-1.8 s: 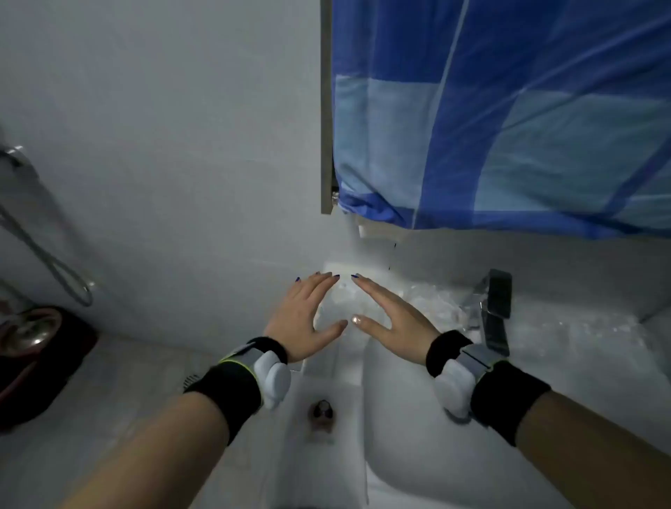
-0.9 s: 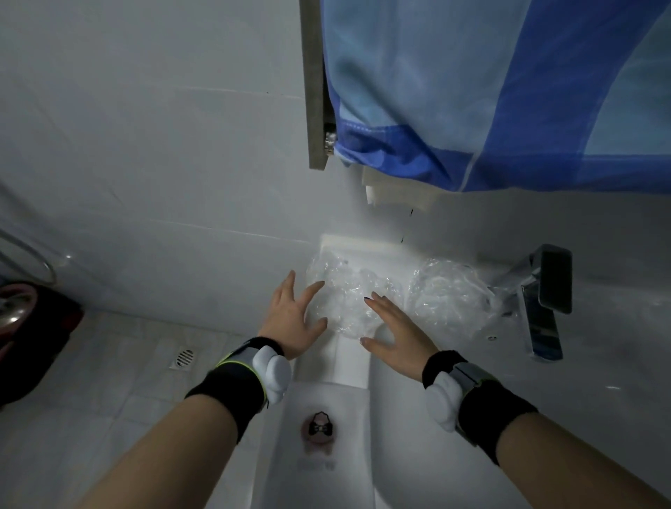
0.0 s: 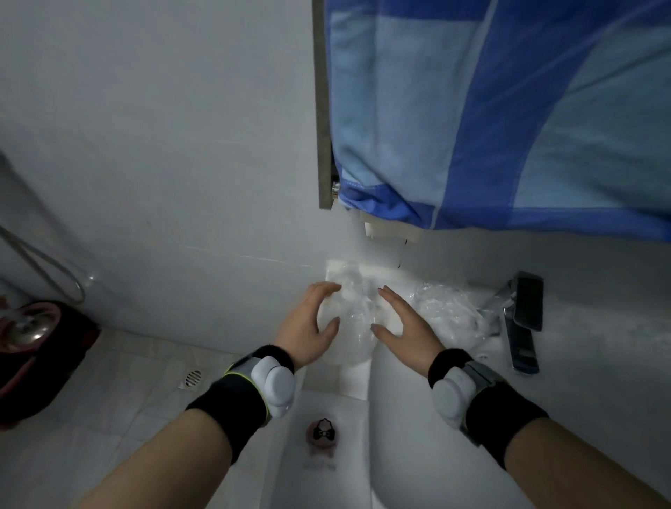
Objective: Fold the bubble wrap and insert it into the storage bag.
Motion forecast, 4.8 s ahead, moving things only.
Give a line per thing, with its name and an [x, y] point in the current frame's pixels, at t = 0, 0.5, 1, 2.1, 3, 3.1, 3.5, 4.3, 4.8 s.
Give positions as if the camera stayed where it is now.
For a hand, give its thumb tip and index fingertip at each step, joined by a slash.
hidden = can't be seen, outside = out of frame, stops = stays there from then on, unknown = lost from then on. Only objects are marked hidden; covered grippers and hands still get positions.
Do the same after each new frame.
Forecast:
clear bubble wrap: [351, 313] [371, 357] [487, 353] [581, 385] [550, 381] [556, 384] [593, 393] [616, 495] [591, 426]
left hand: [337, 319]/[340, 289] [321, 308]/[365, 279] [445, 340]/[383, 238] [448, 303]/[443, 298] [472, 356]/[447, 272] [463, 342]/[446, 281] [457, 315]/[455, 333] [493, 409]/[520, 375] [512, 384]/[532, 278]
right hand: [372, 325]/[378, 288] [388, 306]/[392, 288] [486, 268]/[474, 291] [568, 273]/[547, 293] [568, 341]/[519, 324] [589, 320]/[530, 298] [610, 300]/[560, 263] [573, 378]/[501, 301] [578, 356]/[496, 312]

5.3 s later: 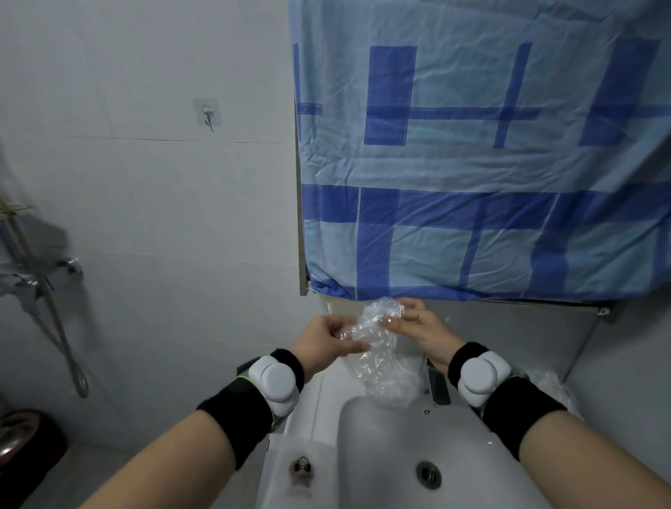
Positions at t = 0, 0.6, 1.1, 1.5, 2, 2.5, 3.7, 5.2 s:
clear bubble wrap: [375, 338] [374, 334] [372, 327] [372, 320] [371, 316] [370, 326] [380, 328] [371, 333]
left hand: [370, 348]/[367, 328] [356, 337]/[353, 329] [358, 324]/[358, 316] [369, 327]/[351, 311] [370, 339]/[357, 304] [348, 336]/[346, 301] [375, 348]/[369, 318] [382, 337]/[375, 335]
right hand: [382, 321]/[378, 317] [391, 327]/[387, 316] [394, 325]/[388, 320] [398, 321]/[390, 313] [399, 320]/[388, 310] [394, 314]/[386, 315] [380, 301]/[383, 311] [372, 324]/[371, 327]

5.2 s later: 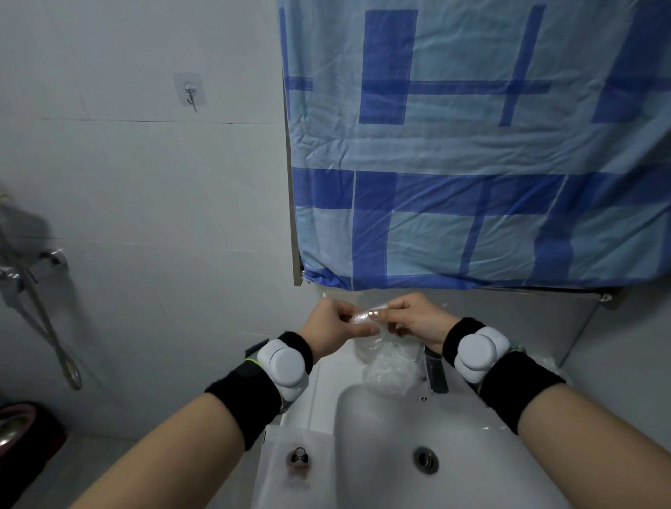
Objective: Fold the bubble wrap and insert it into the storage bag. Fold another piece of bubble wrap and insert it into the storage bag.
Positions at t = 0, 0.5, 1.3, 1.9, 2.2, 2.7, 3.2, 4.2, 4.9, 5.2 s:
clear bubble wrap: [368, 325] [369, 320] [368, 321] [368, 324] [363, 328] [350, 359] [335, 414] [322, 460] [346, 416] [348, 407]
translucent drawstring storage bag: [298, 472] [298, 472] [298, 472] [298, 472] [298, 472] [298, 472] [298, 472] [295, 471] [298, 424] [312, 421]
left hand: [380, 330]/[372, 327] [375, 325]/[373, 325] [380, 318]/[365, 328] [374, 321]/[367, 317] [366, 318]/[364, 329] [349, 350]/[348, 357] [331, 412]/[321, 388] outside [327, 413]/[326, 414] [344, 406]/[343, 409]
right hand: [369, 316]/[368, 320] [374, 305]/[366, 325] [375, 317]/[372, 325] [371, 340]/[367, 328] [368, 332]/[368, 332] [354, 355]/[352, 357] [337, 413]/[335, 413] [328, 457]/[330, 455] [350, 414]/[353, 414] [347, 414]/[350, 410]

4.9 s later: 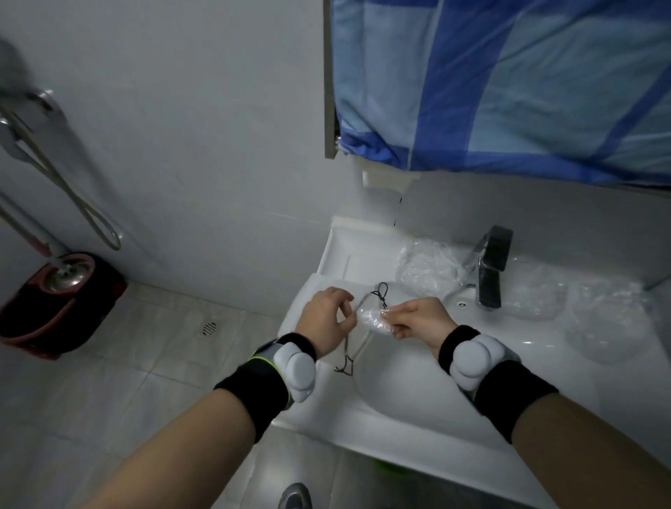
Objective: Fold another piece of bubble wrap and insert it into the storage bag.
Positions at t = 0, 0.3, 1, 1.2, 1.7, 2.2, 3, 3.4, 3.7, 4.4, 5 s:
clear bubble wrap: [375, 319] [380, 311] [304, 305] [291, 295] hidden hidden hidden hidden hidden hidden hidden
clear bubble wrap: [431, 269] [431, 269] [431, 269] [431, 269] [431, 269] [431, 269] [431, 269] [415, 263] [422, 276] [462, 257] [448, 223]
translucent drawstring storage bag: [320, 325] [336, 326] [295, 317] [287, 313] [296, 337] [314, 350] [327, 359] stops
left hand: [354, 313]/[353, 314] [375, 311]/[374, 314] [351, 307]/[347, 319] [333, 309]/[331, 319] [331, 322]/[326, 332] [357, 337]/[351, 347] [383, 298]/[382, 299] [390, 271]/[390, 263] [415, 242]/[404, 227] [433, 250]/[471, 238] [434, 223]/[442, 170]
right hand: [381, 319]/[384, 318] [377, 318]/[382, 315] [311, 328]/[326, 328] [316, 325]/[316, 323] [328, 347]/[329, 340] [367, 356]/[358, 355] [429, 290]/[439, 274] [429, 261]/[426, 257] [437, 248]/[450, 233] [481, 198]/[496, 157] [487, 210]/[474, 213]

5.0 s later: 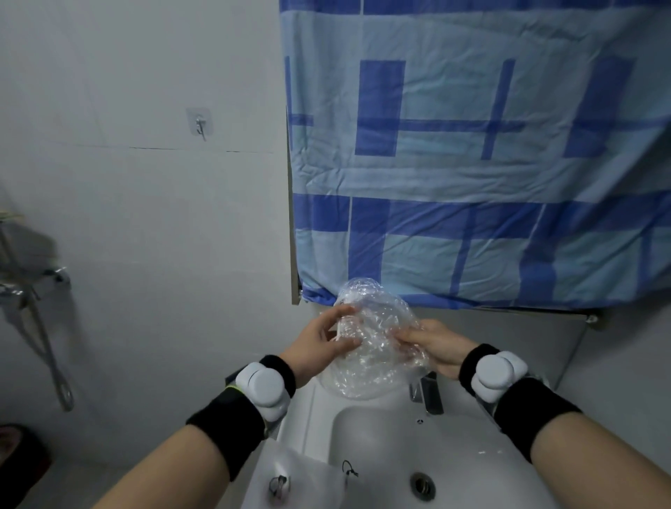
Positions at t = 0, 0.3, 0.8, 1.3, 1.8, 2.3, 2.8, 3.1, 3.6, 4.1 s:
clear bubble wrap: [370, 341] [376, 351] [367, 332] [371, 338] [378, 338] [372, 319] [376, 339] [376, 326] [373, 311] [372, 308]
left hand: [362, 341]/[362, 310] [366, 357]/[366, 304] [356, 332]/[350, 282] [355, 339]/[361, 305] [357, 341]/[358, 317] [339, 311]/[340, 320] [359, 341]/[353, 305] [361, 347]/[360, 302] [366, 349]/[366, 330] [358, 309]/[363, 332]
right hand: [391, 331]/[385, 334] [410, 296]/[397, 309] [398, 367]/[386, 347] [396, 322]/[382, 321] [400, 305]/[393, 298] [399, 337]/[395, 288] [404, 336]/[387, 293] [400, 305]/[397, 295] [392, 320]/[383, 318] [394, 309]/[385, 323]

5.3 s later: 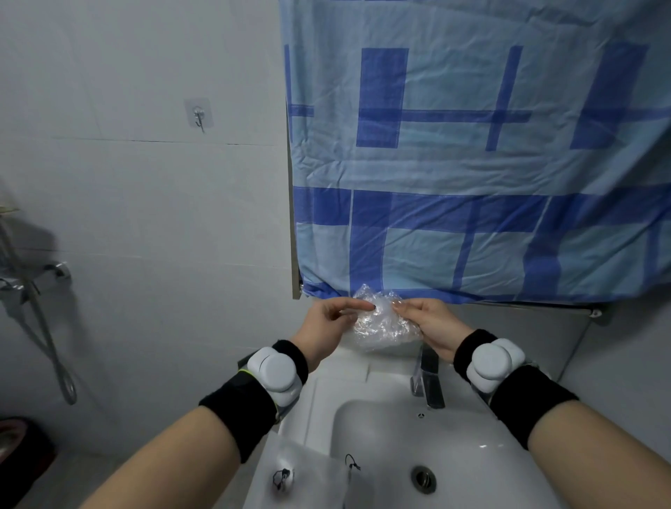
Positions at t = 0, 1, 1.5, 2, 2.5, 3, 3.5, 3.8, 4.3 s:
clear bubble wrap: [382, 320] [376, 324] [375, 328] [381, 318] [382, 317] [384, 327] [380, 306] stops
left hand: [354, 317]/[373, 308] [368, 326]/[372, 314] [362, 328]/[359, 334] [373, 306]/[364, 322] [369, 310]/[347, 299] [383, 333]/[377, 327] [376, 318]/[368, 310] [376, 320]/[378, 316] [380, 306]/[382, 316]
right hand: [389, 304]/[383, 310] [384, 311]/[380, 321] [388, 320]/[384, 329] [394, 307]/[390, 317] [395, 301]/[396, 313] [382, 293]/[400, 310] [384, 303]/[379, 309] [385, 296]/[380, 312] [384, 302]/[379, 317]

